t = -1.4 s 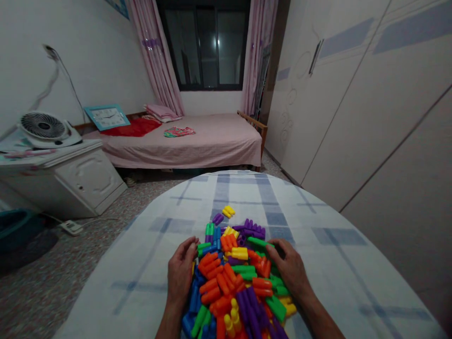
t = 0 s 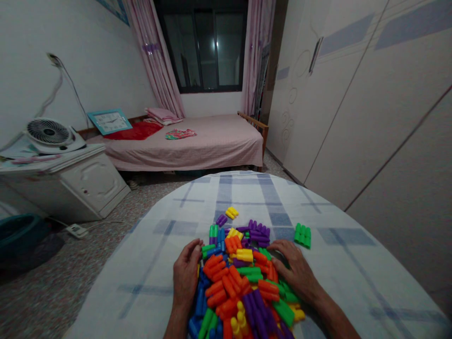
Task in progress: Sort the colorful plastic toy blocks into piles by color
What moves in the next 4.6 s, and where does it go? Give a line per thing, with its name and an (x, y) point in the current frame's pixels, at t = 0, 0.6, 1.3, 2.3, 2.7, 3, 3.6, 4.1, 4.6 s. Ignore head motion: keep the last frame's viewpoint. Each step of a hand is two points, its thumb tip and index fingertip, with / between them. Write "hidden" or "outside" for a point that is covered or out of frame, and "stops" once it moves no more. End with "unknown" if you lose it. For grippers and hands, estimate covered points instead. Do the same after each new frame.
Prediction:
purple block: (263, 231) (263, 231) (263, 231) (267, 229) (265, 207) stops
purple block: hidden hidden (260, 243) (260, 243) (260, 243) (258, 239) (261, 230) (258, 205) (258, 205)
right hand: (273, 258)/(268, 253) (275, 254)/(278, 263) (276, 251)/(272, 254) (271, 228)/(272, 235) (280, 219)/(278, 211) (265, 248)/(259, 234) (267, 233)/(265, 236) (270, 226)/(269, 218) (259, 237)/(251, 225)

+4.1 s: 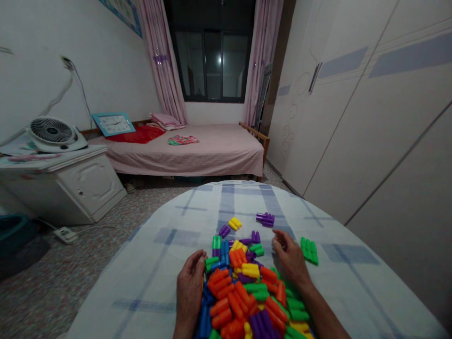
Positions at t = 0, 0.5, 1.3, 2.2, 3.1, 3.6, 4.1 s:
purple block: (256, 236) (259, 242) (270, 245) (272, 230) stops
green block: (257, 250) (257, 250) (257, 250) (260, 249) (296, 243) stops
green block: hidden hidden hidden hidden (272, 270) (274, 263) (324, 269)
right hand: (275, 239)/(273, 231) (263, 251)/(255, 238) (274, 247)/(273, 248) (263, 256)/(260, 251) (279, 267)/(268, 257) (275, 269)/(275, 268) (322, 268)/(325, 256)

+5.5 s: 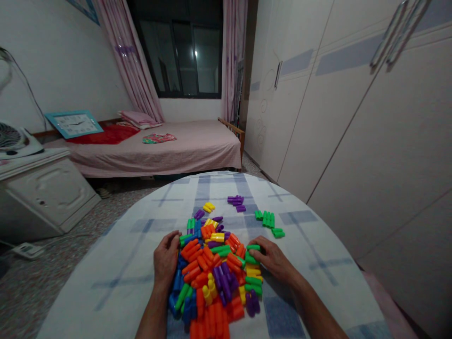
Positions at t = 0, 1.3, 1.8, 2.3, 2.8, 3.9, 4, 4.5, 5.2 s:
green block: (253, 249) (265, 229) (275, 228) stops
green block: (251, 259) hidden (253, 231) (262, 225) stops
green block: (191, 224) (191, 224) (191, 224) (191, 224) (191, 224) (191, 224) (191, 224) (192, 221) (157, 251)
left hand: (180, 235)/(180, 231) (179, 235)/(180, 231) (179, 235)/(180, 231) (179, 235)/(180, 231) (179, 235)/(180, 231) (169, 229)/(173, 232) (174, 228)/(176, 230) (193, 225)/(192, 224) (159, 259)/(163, 248)
right hand: (252, 251)/(250, 253) (267, 235)/(264, 228) (253, 246)/(247, 240) (252, 246)/(246, 242) (253, 245)/(247, 241) outside outside (251, 234)/(245, 230) (268, 259)/(265, 245)

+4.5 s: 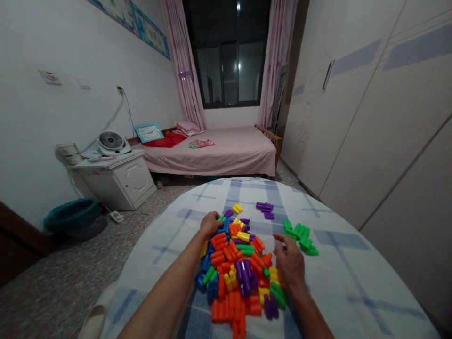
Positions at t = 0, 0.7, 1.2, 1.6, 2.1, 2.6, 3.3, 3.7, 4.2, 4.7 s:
green block: (221, 218) (192, 236) stops
yellow block: (204, 249) (204, 249) (203, 251) (202, 255) (214, 228) (241, 210) (237, 208) stops
purple block: (229, 213) (229, 213) (229, 213) (229, 213) (229, 213) (229, 209) (228, 204) (252, 208) (255, 212) (255, 212)
left hand: (222, 222)/(221, 221) (194, 243)/(197, 235) (203, 257)/(205, 250) (202, 259)/(204, 248) (212, 232)/(214, 222) (237, 206)/(238, 201) (230, 209)/(228, 208) (246, 204)/(244, 197) (234, 224)/(236, 223) (237, 218)/(237, 216)
right hand: (276, 242)/(270, 237) (293, 273)/(291, 258) (294, 272)/(292, 258) (294, 272)/(293, 258) (295, 273)/(294, 260) stops

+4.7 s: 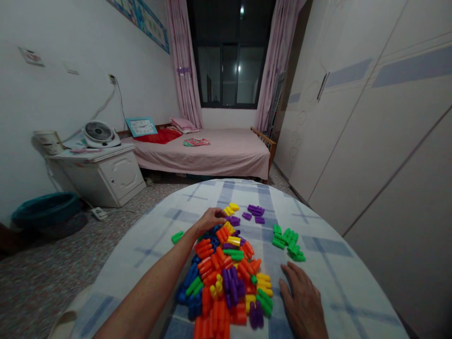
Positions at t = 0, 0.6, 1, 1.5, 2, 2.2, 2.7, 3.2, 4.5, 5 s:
purple block: (234, 220) (236, 220) (236, 220) (236, 220) (236, 220) (236, 220) (236, 218) (245, 216) stops
purple block: hidden (242, 232) (242, 232) (241, 231) (254, 219) (258, 215) (258, 215) (258, 215) (258, 215) hidden
purple block: hidden hidden hidden hidden hidden hidden hidden hidden (239, 233) (262, 220)
left hand: (228, 222)/(228, 219) (205, 231)/(208, 228) (195, 227)/(205, 226) (195, 226)/(206, 228) (196, 225)/(207, 227) stops
right hand: (283, 282)/(282, 268) (284, 280)/(282, 267) (279, 272)/(276, 263) (250, 234)/(247, 229) (261, 221)/(260, 224) (266, 216)/(268, 211) (238, 221)/(237, 217) (249, 220)/(247, 221) (243, 232)/(239, 227) (263, 221)/(264, 217)

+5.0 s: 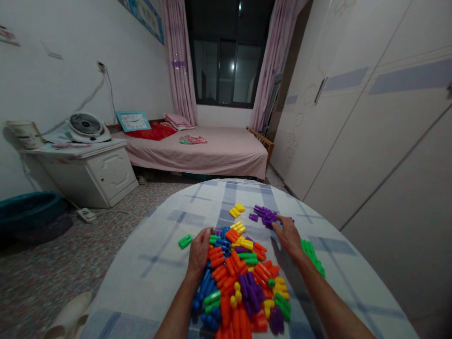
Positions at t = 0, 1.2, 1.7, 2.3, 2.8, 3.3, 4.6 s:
purple block: (270, 221) (274, 232) stops
yellow block: (238, 228) (243, 227) (238, 217) (234, 207) stops
yellow block: (246, 243) (246, 243) (246, 243) (246, 243) (252, 248) (232, 209) hidden
yellow block: hidden hidden hidden hidden hidden (238, 244) (237, 229)
left hand: (210, 230)/(215, 230) (233, 226)/(233, 225) (234, 215)/(230, 216) (250, 241)/(248, 239) (250, 254)/(247, 248) (230, 210)/(226, 206) (243, 220)/(241, 216)
right hand: (273, 223)/(272, 219) (273, 239)/(265, 238) stops

